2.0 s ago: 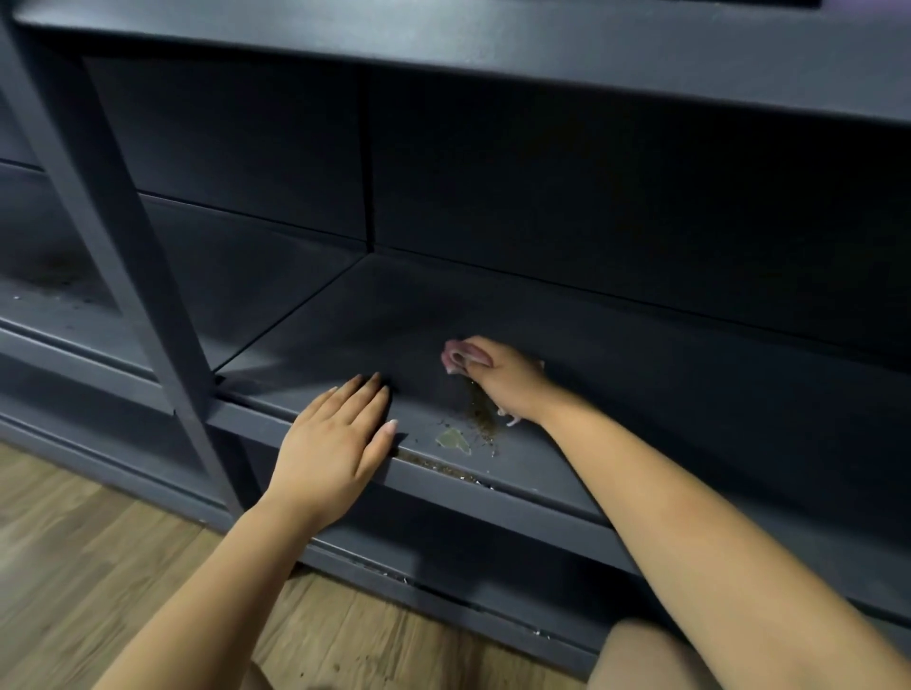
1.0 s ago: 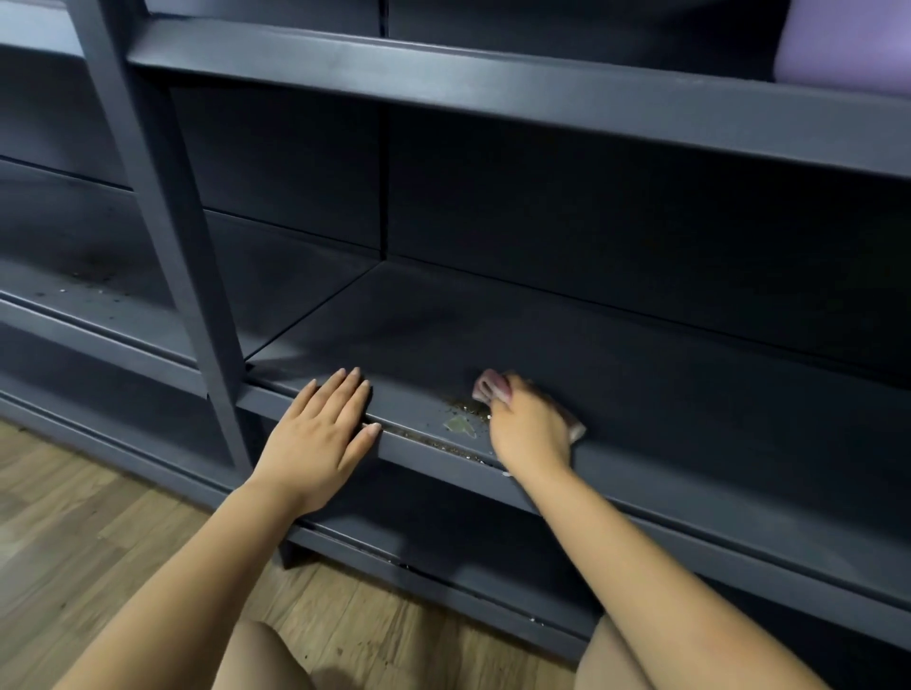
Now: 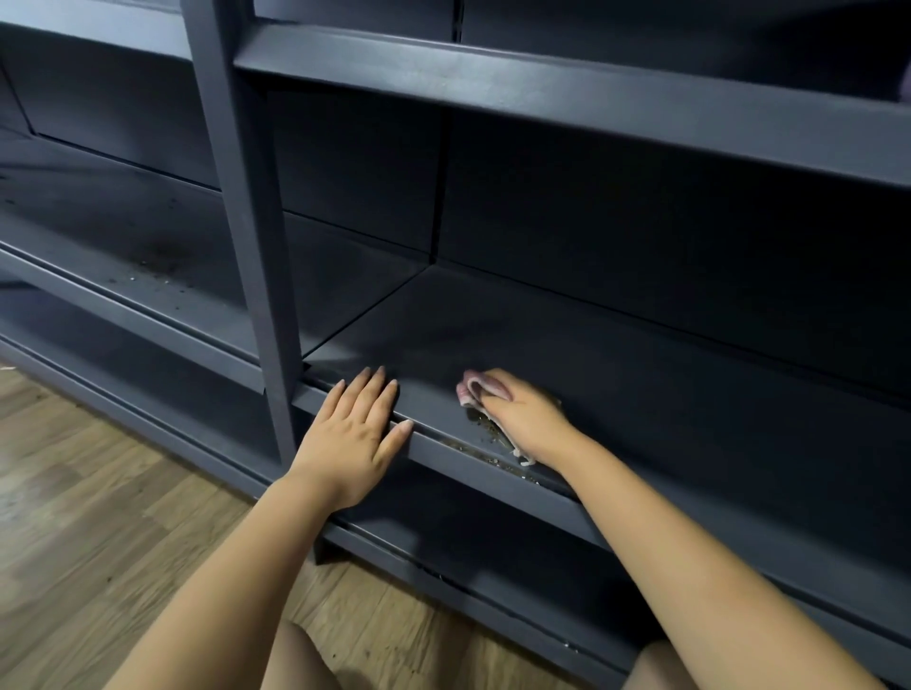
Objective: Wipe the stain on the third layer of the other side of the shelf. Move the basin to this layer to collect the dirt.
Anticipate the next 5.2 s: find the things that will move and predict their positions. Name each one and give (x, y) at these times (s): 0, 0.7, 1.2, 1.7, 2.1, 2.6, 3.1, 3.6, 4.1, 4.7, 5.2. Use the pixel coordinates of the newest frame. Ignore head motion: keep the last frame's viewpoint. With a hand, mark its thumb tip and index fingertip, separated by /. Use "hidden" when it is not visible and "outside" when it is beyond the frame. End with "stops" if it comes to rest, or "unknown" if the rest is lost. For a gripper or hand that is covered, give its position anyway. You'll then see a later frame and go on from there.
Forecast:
pink cleaning cloth: (483, 391) (500, 400) (480, 395) (58, 141) hidden hidden hidden hidden hidden hidden hidden
purple plastic basin: (905, 85) (905, 85) (905, 85) (905, 85) (905, 85) (905, 85) (905, 85) outside outside (771, 283) outside
left hand: (405, 422)/(394, 365) (446, 440)/(433, 372) (435, 429)/(411, 367) unknown
right hand: (475, 389)/(460, 389) (502, 398)/(479, 379) (493, 399)/(471, 368) (77, 136)/(26, 31) unknown

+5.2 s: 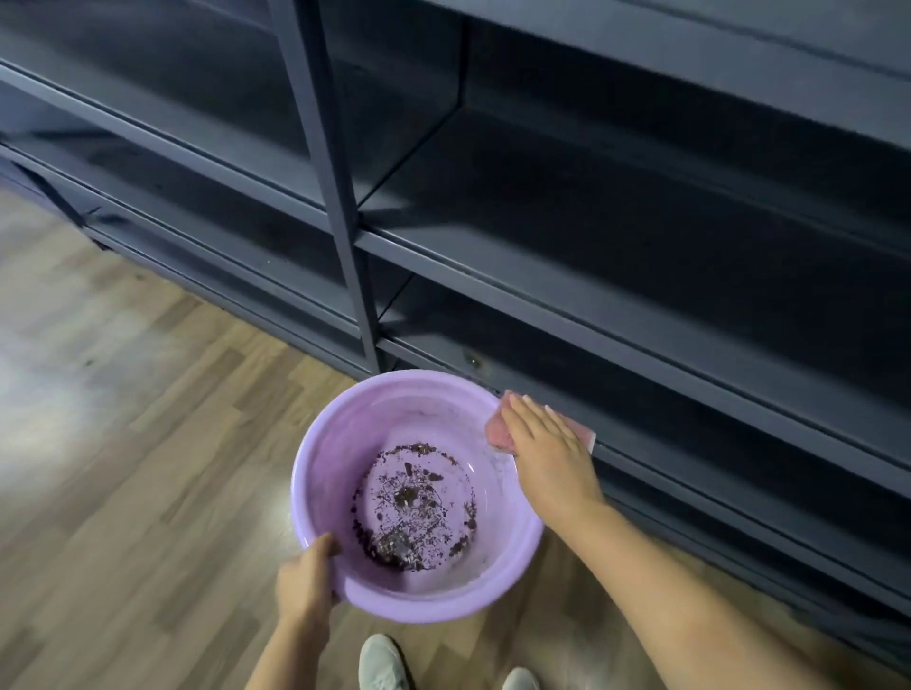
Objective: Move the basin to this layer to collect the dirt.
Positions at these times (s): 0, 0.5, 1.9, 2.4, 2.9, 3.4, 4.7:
pink cleaning cloth: (510, 428) (514, 404) (435, 382) (483, 345) (439, 384) (489, 345) (359, 440)
purple plastic basin: (417, 495) (428, 506) (439, 429) (448, 429) (444, 430) (446, 430) (352, 466)
left hand: (342, 537)/(343, 553) (382, 530)/(379, 545) (406, 452)/(409, 449) (405, 454)/(408, 450) (409, 449)/(412, 445) (405, 454)/(409, 450) (321, 512)/(324, 512)
right hand: (527, 441)/(505, 385) (524, 413)/(515, 382) (440, 391)/(426, 367) (487, 357)/(483, 331) (444, 396)/(428, 373) (486, 350)/(488, 329) (366, 440)/(345, 424)

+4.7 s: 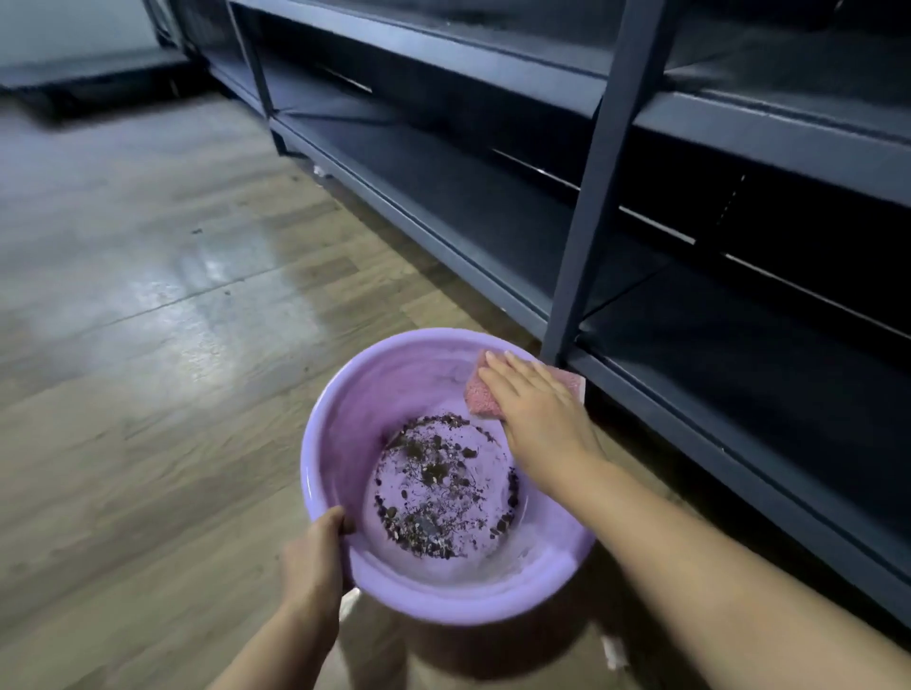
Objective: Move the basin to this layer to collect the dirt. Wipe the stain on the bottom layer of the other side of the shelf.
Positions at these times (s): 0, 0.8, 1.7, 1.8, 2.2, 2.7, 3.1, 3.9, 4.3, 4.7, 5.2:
pink cleaning cloth: (492, 390) (501, 419) outside outside hidden outside hidden outside hidden hidden hidden
purple plastic basin: (447, 475) (477, 449) (477, 449) hidden hidden hidden hidden hidden hidden hidden hidden
left hand: (350, 527)/(356, 529) (476, 415)/(442, 360) outside outside unknown
right hand: (510, 396)/(478, 337) (517, 425)/(498, 363) outside outside unknown

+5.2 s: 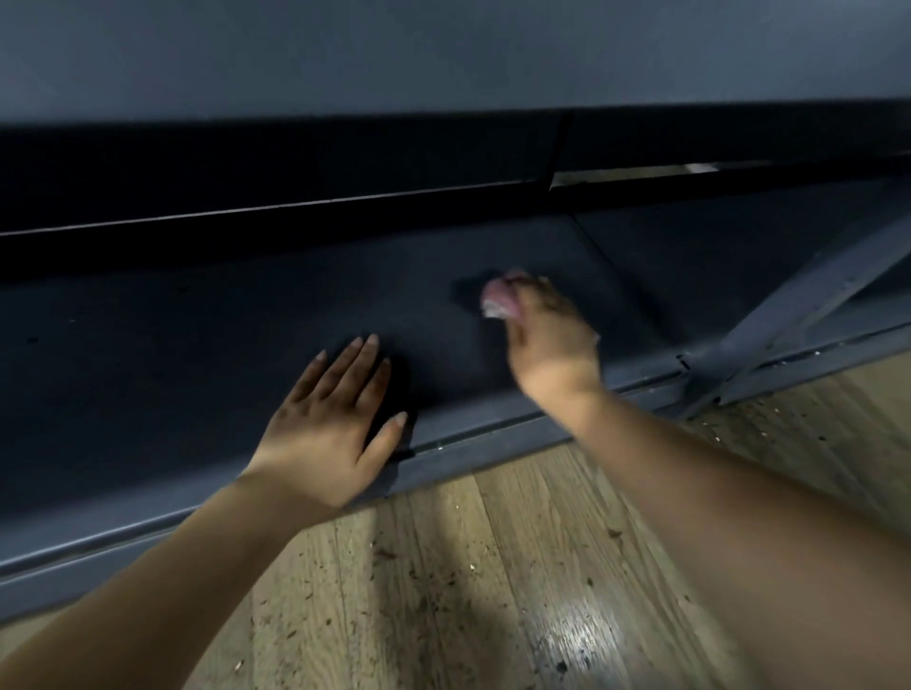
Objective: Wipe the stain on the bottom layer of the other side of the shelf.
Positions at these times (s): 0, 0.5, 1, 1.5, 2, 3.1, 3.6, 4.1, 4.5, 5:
pink cleaning cloth: (505, 297) (414, 299) (577, 265) (355, 299) (535, 237) (386, 248) (503, 265) (257, 334) (410, 334) (207, 376)
left hand: (409, 399)/(374, 374) (408, 396)/(382, 334) (371, 382)/(348, 312) (372, 377)/(341, 315) (372, 361)/(349, 304) (367, 357)/(351, 301) (218, 428)/(202, 350) (207, 436)/(187, 407) (111, 445)/(118, 420) (96, 457)/(105, 426)
right hand: (515, 311)/(503, 276) (415, 313)/(402, 284) (574, 279)/(577, 258) (360, 302)/(345, 271) (525, 235)/(540, 226) (383, 248)/(380, 236) (496, 267)/(500, 251) (250, 350)/(242, 305) (404, 352)/(406, 313) (212, 393)/(202, 345)

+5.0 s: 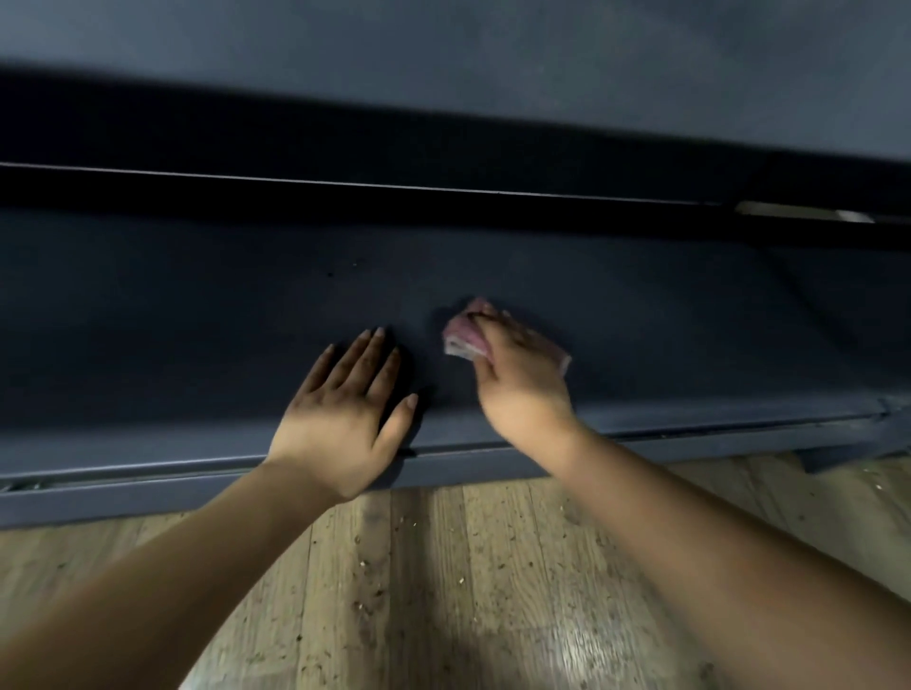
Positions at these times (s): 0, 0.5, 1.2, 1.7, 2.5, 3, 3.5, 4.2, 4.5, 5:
pink cleaning cloth: (474, 333) (533, 362) (583, 319) (307, 325) (332, 278) (529, 233) (400, 243) (500, 216) (350, 241) (429, 246)
left hand: (412, 382)/(381, 358) (329, 393)/(307, 362) (307, 397)/(283, 366) (308, 398)/(283, 361) (335, 389)/(305, 353) (391, 356)/(375, 301) (430, 340)/(402, 296) (391, 356)/(371, 301) (361, 366)/(337, 323) (201, 403)/(175, 357)
right hand: (481, 349)/(470, 306) (514, 392)/(525, 368) (579, 323)/(590, 295) (311, 329)/(297, 290) (331, 288)/(317, 258) (536, 240)/(541, 231) (395, 253)/(382, 232) (490, 206)/(503, 199) (355, 249)/(347, 218) (423, 252)/(419, 234)

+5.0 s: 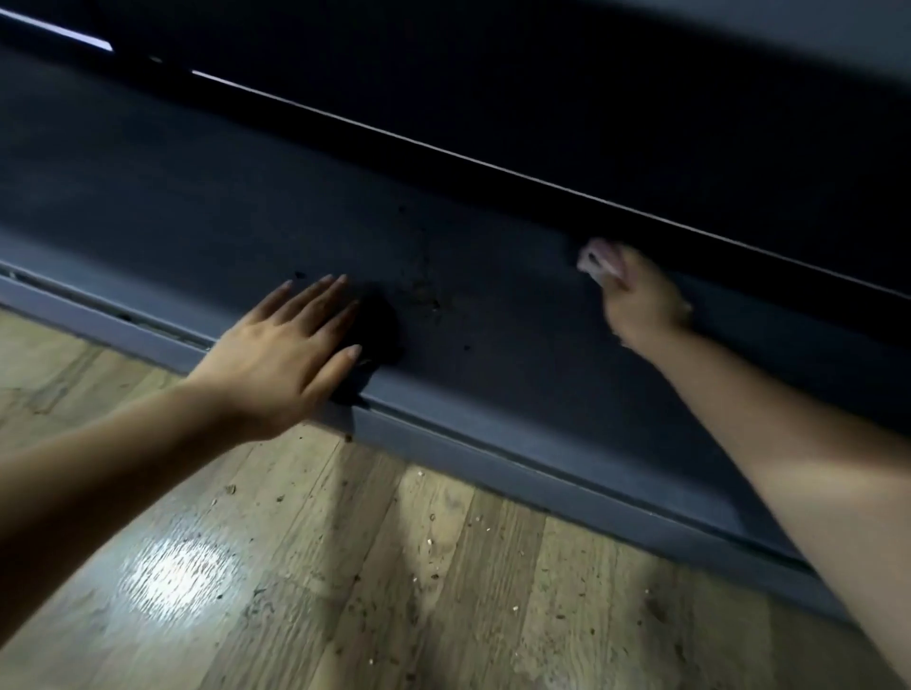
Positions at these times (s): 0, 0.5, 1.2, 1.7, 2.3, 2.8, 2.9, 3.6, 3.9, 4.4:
pink cleaning cloth: (602, 262) (464, 279) (624, 378) (353, 292) (481, 313) (311, 255) (386, 248) (285, 233) (385, 210) (506, 205)
left hand: (363, 337)/(350, 290) (307, 311)/(315, 264) (306, 334)/(314, 300) (300, 326)/(308, 295) (237, 303)/(237, 270) (238, 296)/(238, 264) (235, 293)/(235, 251) (241, 298)/(239, 258) stops
right hand: (595, 266)/(595, 247) (460, 291)/(455, 264) (610, 391)/(600, 375) (338, 287)/(370, 249) (464, 315)/(504, 286) (313, 266)/(327, 233) (381, 253)/(387, 233) (283, 242)/(285, 200) (384, 223)/(382, 199) (489, 169)/(522, 192)

